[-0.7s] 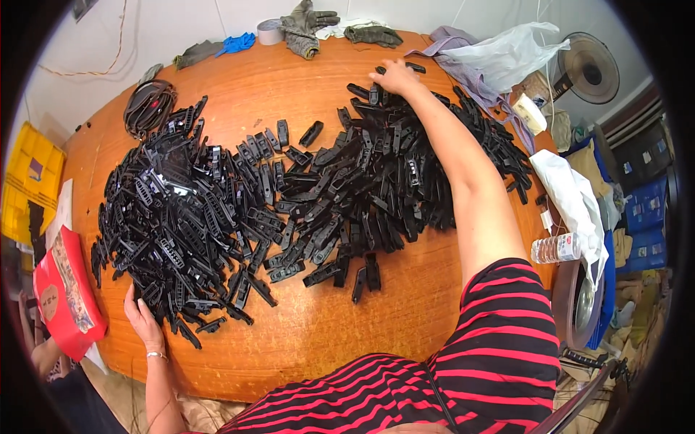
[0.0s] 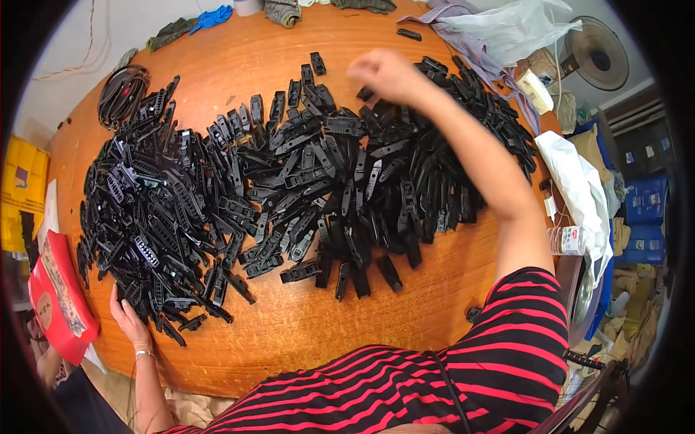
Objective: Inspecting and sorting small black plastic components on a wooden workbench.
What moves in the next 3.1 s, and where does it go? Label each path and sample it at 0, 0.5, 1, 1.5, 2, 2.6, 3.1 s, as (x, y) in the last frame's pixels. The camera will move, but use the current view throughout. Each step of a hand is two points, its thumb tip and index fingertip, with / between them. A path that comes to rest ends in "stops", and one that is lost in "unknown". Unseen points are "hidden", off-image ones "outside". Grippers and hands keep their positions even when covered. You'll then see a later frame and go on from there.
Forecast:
black plastic clip: (409, 35) (394, 41) hidden hidden hidden hidden hidden
flat black plastic component: hidden hidden hidden (293, 250) (294, 279) (296, 320) (277, 369)
slotted black plastic component: hidden hidden hidden hidden (228, 312) (227, 327) (237, 334)
heap of flat black plastic components: (342, 174) (342, 174) (319, 162) (291, 195) stops
left hand: (121, 299)/(114, 284) (122, 298)/(114, 284) (123, 275)/(115, 263) (154, 274)/(137, 263) (202, 306)/(184, 284) (217, 343)/(213, 334) (227, 352)/(223, 347)
right hand: (352, 71)/(356, 65) (386, 46)/(393, 40) (310, 113)/(319, 95) (299, 252)/(290, 232) (305, 275)/(297, 276) (306, 319)/(304, 320) (290, 368)/(290, 368)

